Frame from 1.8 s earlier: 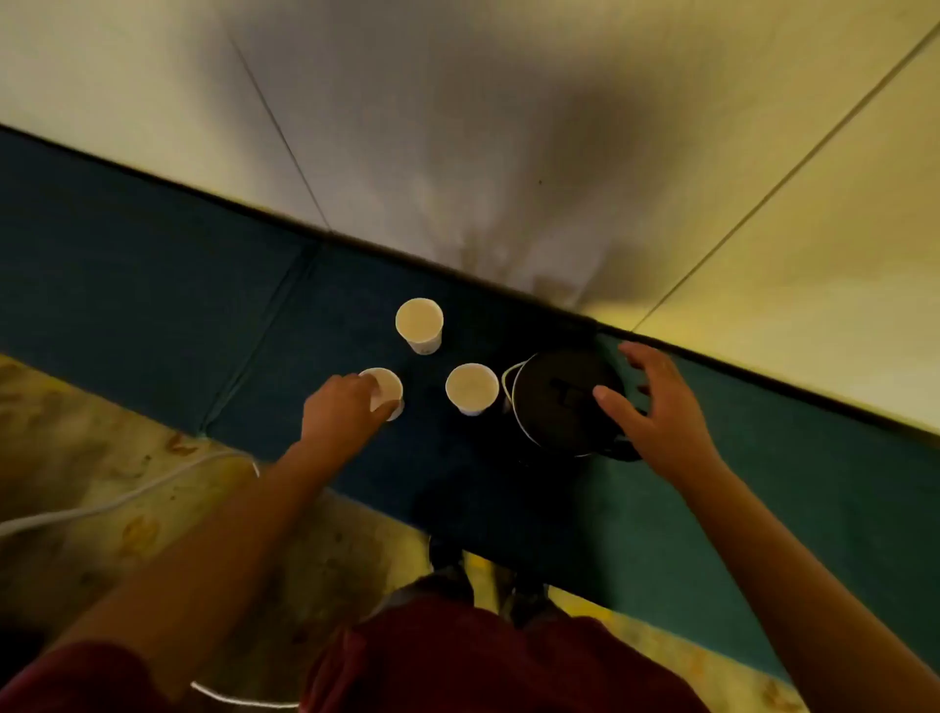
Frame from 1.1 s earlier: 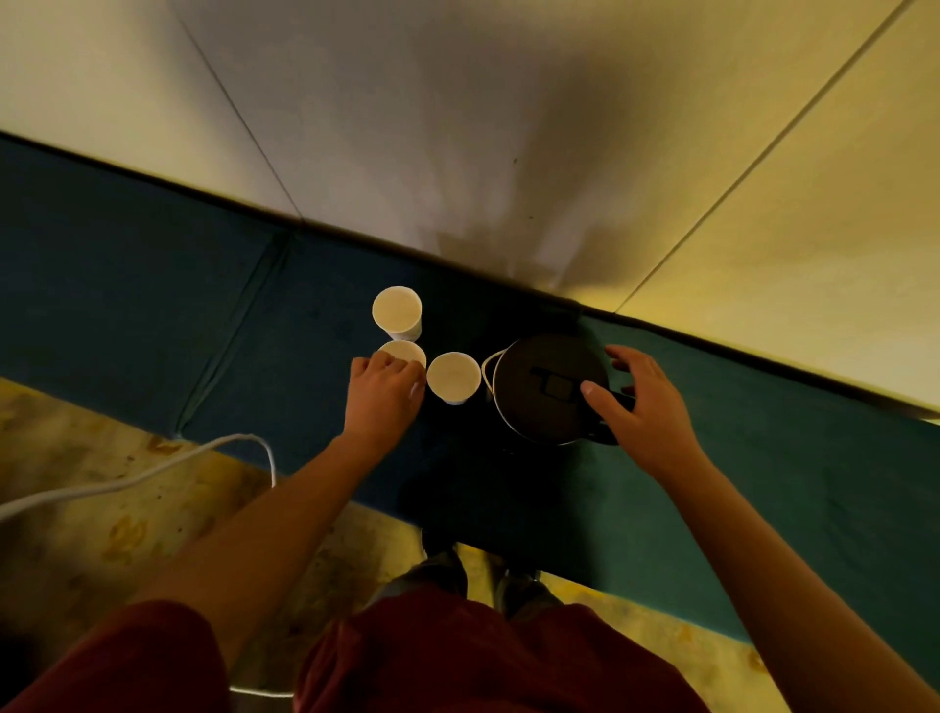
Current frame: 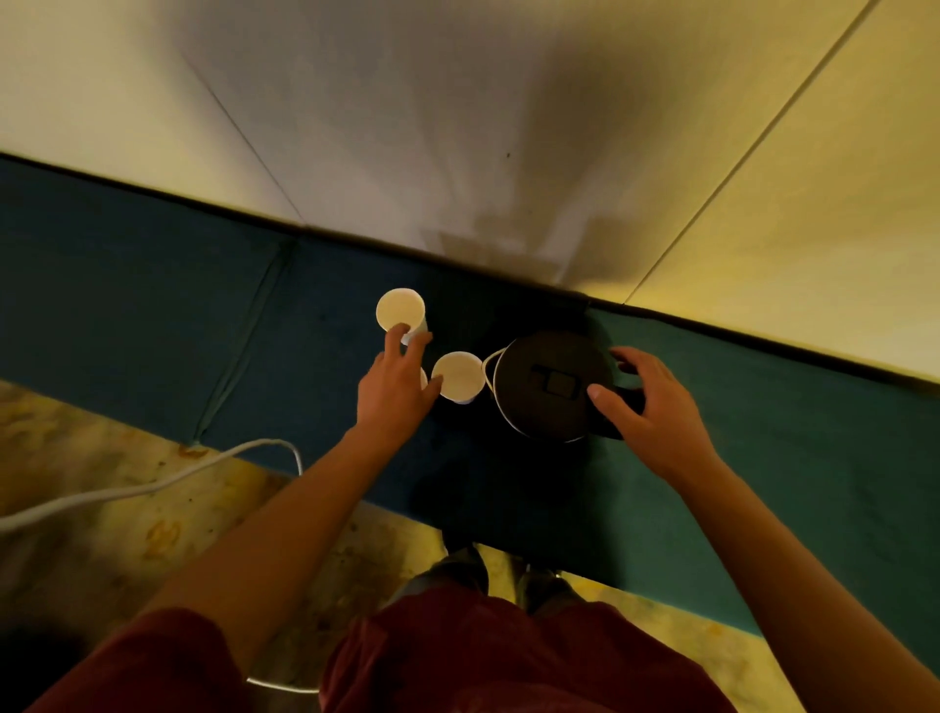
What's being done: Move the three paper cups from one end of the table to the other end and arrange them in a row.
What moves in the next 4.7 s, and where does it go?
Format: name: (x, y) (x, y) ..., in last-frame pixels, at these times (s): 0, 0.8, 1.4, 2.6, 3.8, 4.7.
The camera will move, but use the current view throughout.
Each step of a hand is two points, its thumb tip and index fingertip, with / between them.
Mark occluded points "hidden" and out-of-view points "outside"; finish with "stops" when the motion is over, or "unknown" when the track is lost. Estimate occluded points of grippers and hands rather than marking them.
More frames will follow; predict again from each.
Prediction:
white paper cup: (417, 379) (374, 378) (374, 377) outside outside outside
white paper cup: (401, 313) (412, 334) (412, 337) outside outside outside
white paper cup: (458, 378) (443, 375) (437, 382) outside outside outside
black electric kettle: (551, 388) (542, 388) (548, 387) outside outside outside
left hand: (439, 382)/(423, 336) (427, 358)/(419, 354) (423, 363)/(419, 354) outside outside outside
right hand: (593, 386)/(610, 349) (583, 393)/(609, 406) (596, 384)/(605, 418) outside outside outside

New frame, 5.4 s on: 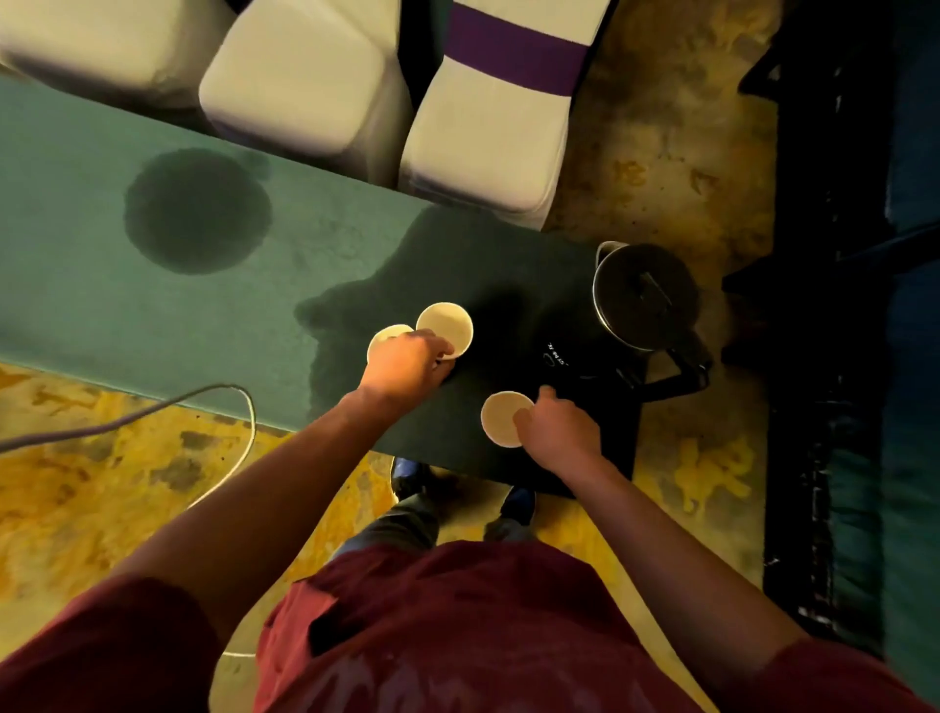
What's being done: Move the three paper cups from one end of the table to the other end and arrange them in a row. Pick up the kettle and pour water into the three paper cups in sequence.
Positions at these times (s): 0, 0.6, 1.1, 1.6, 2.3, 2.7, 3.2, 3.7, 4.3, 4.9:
white paper cup: (389, 347) (392, 349) (385, 371) (422, 399) stops
white paper cup: (445, 329) (456, 325) (472, 326) stops
black electric kettle: (624, 323) (624, 323) (624, 323) (624, 323) (625, 317) (644, 335) (629, 443) (631, 463) (630, 473) (627, 471)
left hand: (450, 358)/(449, 347) (435, 365)/(460, 338) (426, 391)/(442, 378) (454, 417)/(471, 365) (501, 405)/(489, 436) (499, 398)/(490, 432) (493, 400)/(490, 429) stops
right hand: (525, 409)/(546, 393) (484, 314)/(496, 336) (491, 311)/(509, 334) (536, 295)/(552, 274) (694, 337)/(664, 358) (713, 344)/(700, 386) (703, 432)/(704, 472) (673, 436)/(689, 483) (665, 441)/(674, 480) (654, 437)/(677, 484)

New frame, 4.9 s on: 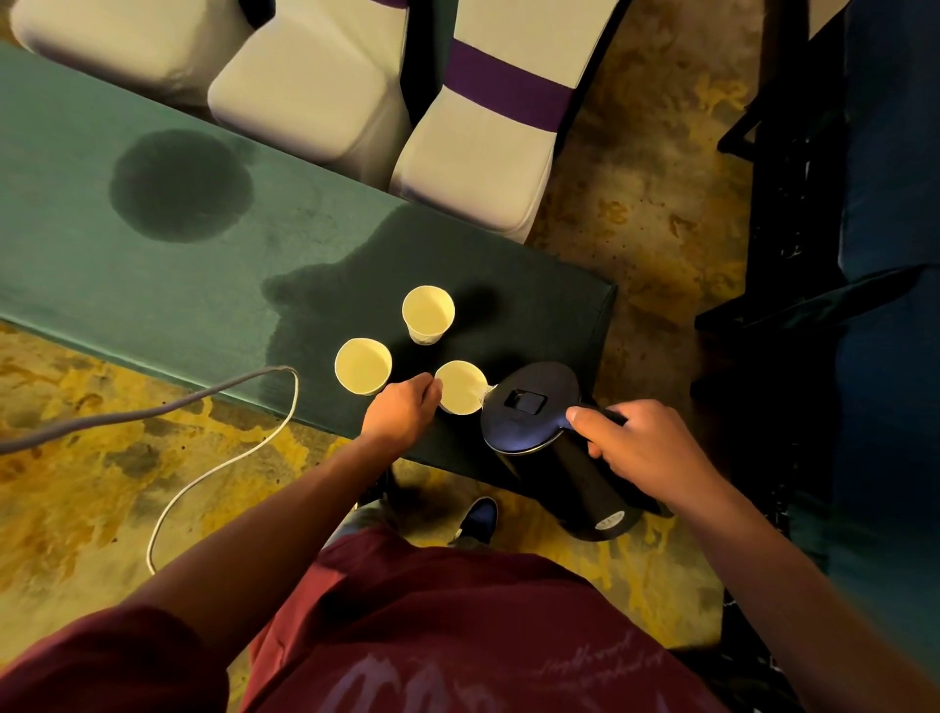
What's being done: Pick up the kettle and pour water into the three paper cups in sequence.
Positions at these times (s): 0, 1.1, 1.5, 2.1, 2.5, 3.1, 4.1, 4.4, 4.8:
black electric kettle: (552, 445) (564, 425) (568, 360) (521, 321) (511, 324) (511, 325) (513, 319) (523, 323) (543, 335)
left hand: (440, 379)/(432, 403) (435, 376)/(426, 410) (403, 306)/(398, 303) (399, 296)/(400, 314) (399, 298)/(402, 320) (406, 298)/(411, 298) (402, 297)/(409, 300) (382, 300)/(387, 299) (349, 339)/(345, 325)
right hand: (573, 407)/(594, 455) (625, 414)/(627, 454) (637, 341)/(626, 375) (561, 283)/(570, 322) (526, 277)/(548, 315) (518, 277)/(539, 313) (547, 273)/(554, 311) (579, 285)/(575, 308) (618, 285)/(606, 309)

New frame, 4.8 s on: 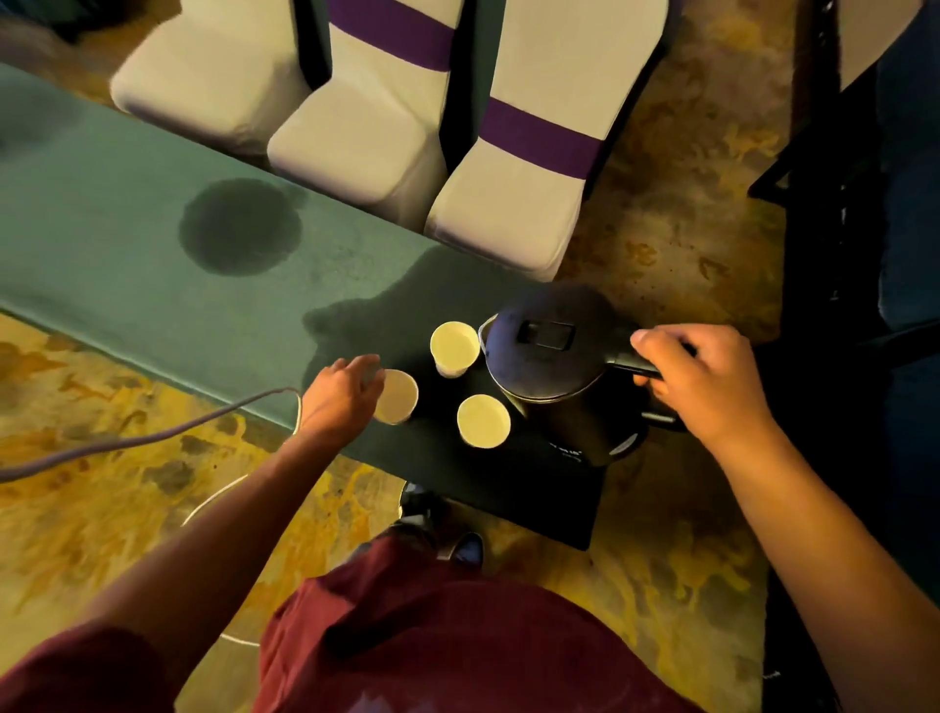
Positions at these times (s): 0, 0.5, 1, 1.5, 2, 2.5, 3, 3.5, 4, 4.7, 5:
black electric kettle: (564, 373) (512, 409) (487, 418) (484, 419) (490, 421) (491, 425) (491, 428) (487, 430) (488, 438) (595, 392) (627, 341)
left hand: (379, 370)/(376, 356) (368, 380)/(375, 368) (369, 375)/(381, 368) (371, 378)/(384, 370) (371, 379)/(384, 372) (371, 378)/(384, 374) (373, 378)/(386, 372) (374, 378)/(387, 373) (374, 381)/(385, 373) (377, 366)/(382, 366) (387, 362)/(386, 381)
right hand: (637, 328)/(626, 350) (559, 358)/(555, 387) (516, 362)/(528, 405) (505, 365)/(518, 407) (508, 368)/(527, 411) (506, 370)/(527, 417) (503, 371)/(528, 412) (505, 375)/(515, 408) (552, 400)/(537, 442) (705, 392)/(670, 426) (717, 332)/(688, 364)

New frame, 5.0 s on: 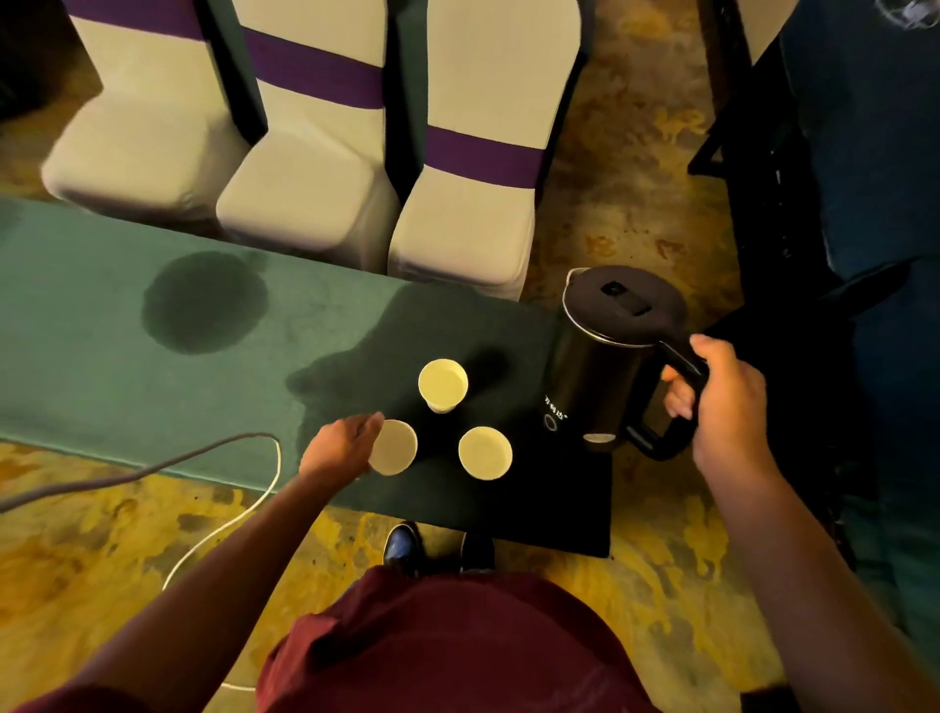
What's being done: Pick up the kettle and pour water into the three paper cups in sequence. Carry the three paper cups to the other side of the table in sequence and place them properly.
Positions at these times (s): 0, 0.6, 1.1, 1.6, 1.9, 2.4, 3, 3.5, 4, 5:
white paper cup: (391, 447) (389, 448) (393, 445) (391, 448) (391, 448) (391, 448) (391, 448) (391, 448) (390, 445) (366, 429)
black electric kettle: (608, 354) (583, 315) (580, 335) stops
left hand: (378, 413)/(380, 431) (381, 417)/(379, 444) (382, 414)/(381, 441) (358, 414)/(370, 456) (327, 439)/(350, 451) (306, 440)/(324, 448) (308, 458)/(322, 461) (334, 464)/(348, 467) (338, 448)/(354, 456) (363, 418)/(380, 415)
right hand: (691, 338)/(670, 372) (631, 316)/(608, 338) (612, 365)/(597, 368) (628, 356)/(632, 342) (622, 361)/(637, 328) (541, 411)/(554, 375) (491, 472)/(498, 440) (416, 455)/(421, 429) (412, 436)/(413, 419) (388, 402)/(357, 393)

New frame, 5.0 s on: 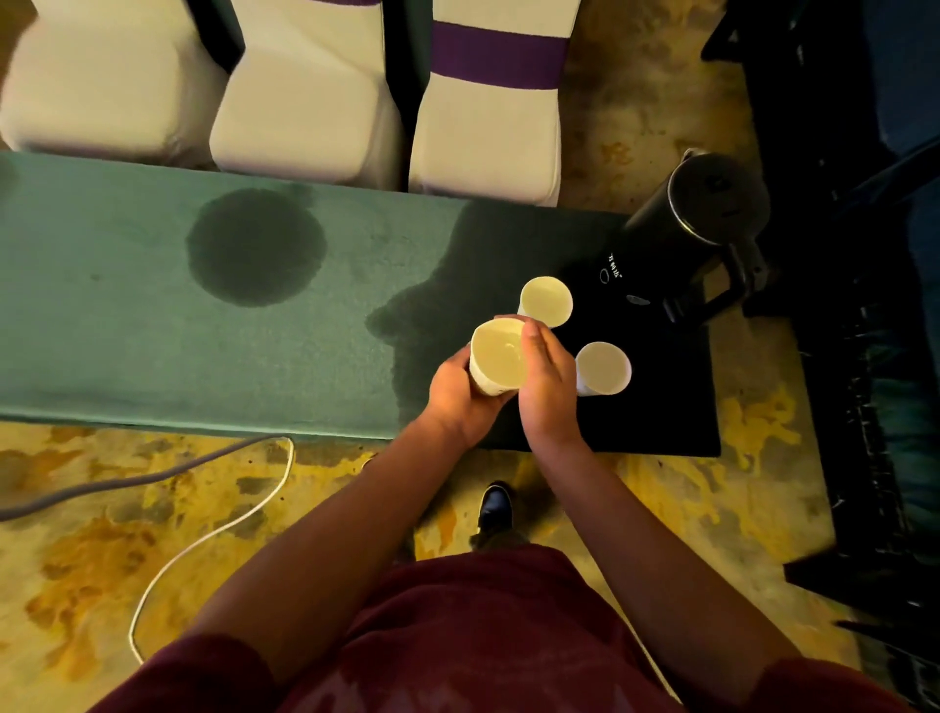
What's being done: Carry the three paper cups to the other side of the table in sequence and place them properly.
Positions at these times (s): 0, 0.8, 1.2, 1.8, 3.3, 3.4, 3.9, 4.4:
white paper cup: (501, 356) (419, 256) (408, 231) stops
left hand: (483, 347)/(501, 342) (416, 254)/(430, 248) (407, 229)/(420, 227) (392, 221)/(399, 217) (336, 235)/(357, 238) (335, 235)/(359, 237) (393, 286)/(409, 296) (500, 345)/(518, 358)
right hand: (530, 322)/(499, 316) (441, 222)/(415, 221) (434, 198)/(413, 202) (434, 200)/(420, 198) (460, 152)/(469, 132) (470, 153)/(474, 127) (540, 227)/(514, 211) (654, 348)/(641, 331)

